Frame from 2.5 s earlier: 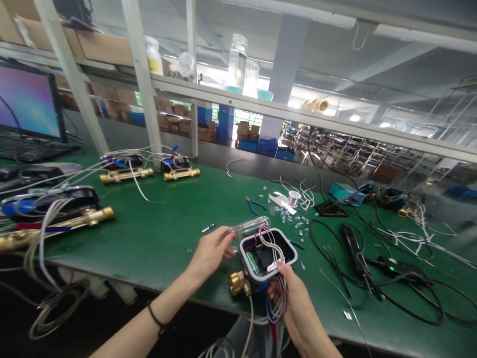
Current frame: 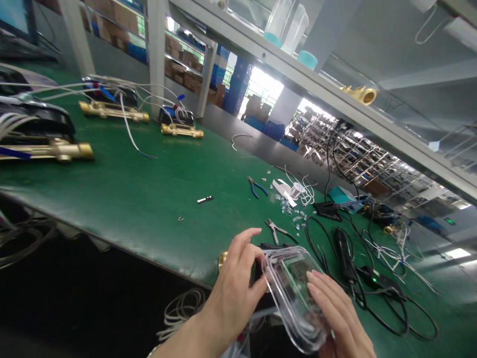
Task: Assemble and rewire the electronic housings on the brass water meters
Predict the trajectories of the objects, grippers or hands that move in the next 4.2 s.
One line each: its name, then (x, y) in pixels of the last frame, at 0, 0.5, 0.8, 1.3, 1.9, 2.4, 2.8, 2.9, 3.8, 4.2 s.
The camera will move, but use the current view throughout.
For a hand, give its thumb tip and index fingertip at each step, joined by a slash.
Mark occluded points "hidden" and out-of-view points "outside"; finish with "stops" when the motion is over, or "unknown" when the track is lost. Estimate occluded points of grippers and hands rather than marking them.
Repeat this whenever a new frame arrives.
brass water meter with black housing and cables: (255, 276) (266, 272) (265, 272) (265, 272) (265, 269) (261, 278) (265, 274) (266, 275) (280, 278) (269, 275)
clear plastic lid with display circuit board: (297, 296) (297, 299) (297, 300) (297, 302) (302, 298) (305, 295) (299, 314) (301, 316) (362, 310) (311, 313)
left hand: (267, 268)/(264, 265) (272, 280)/(273, 257) (271, 280)/(274, 257) (272, 284)/(274, 261) (263, 251)/(261, 242) (266, 257)/(261, 247) (269, 270)/(267, 255) (269, 270)/(267, 255) (279, 288)/(291, 273) (273, 282)/(276, 286)

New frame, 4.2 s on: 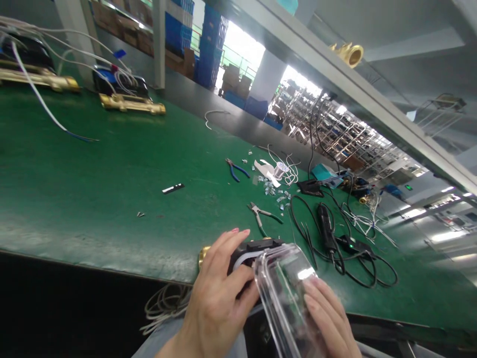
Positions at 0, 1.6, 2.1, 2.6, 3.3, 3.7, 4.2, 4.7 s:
brass water meter with black housing and cables: (247, 266) (254, 269) (255, 269) (248, 270) (253, 237) (260, 239) (261, 240) (261, 232)
clear plastic lid with display circuit board: (292, 301) hidden hidden hidden (261, 195) (260, 195) (263, 198) (267, 200)
left hand: (251, 274)/(255, 278) (242, 281)/(257, 260) (246, 284)/(255, 264) (243, 266)/(253, 249) (229, 224)/(230, 202) (241, 254)/(248, 205) (239, 258)/(271, 187) (243, 241)/(267, 186)

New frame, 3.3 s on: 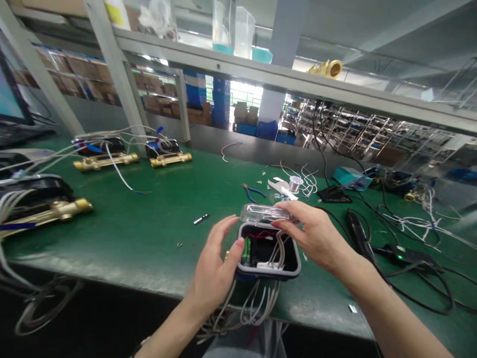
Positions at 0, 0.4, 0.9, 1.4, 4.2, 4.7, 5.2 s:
brass water meter with black housing and cables: (267, 255) (269, 255) (271, 256) (272, 248) hidden (232, 280) (254, 269)
clear plastic lid with display circuit board: (266, 214) (267, 214) (270, 216) (274, 217) hidden (258, 296) (259, 300)
left hand: (243, 244)/(244, 225) (258, 272)/(248, 226) (258, 276)/(269, 207) (260, 259)/(268, 206) unknown
right hand: (276, 222)/(273, 214) (280, 235)/(273, 205) (280, 232)/(276, 204) (286, 261)/(295, 208) unknown

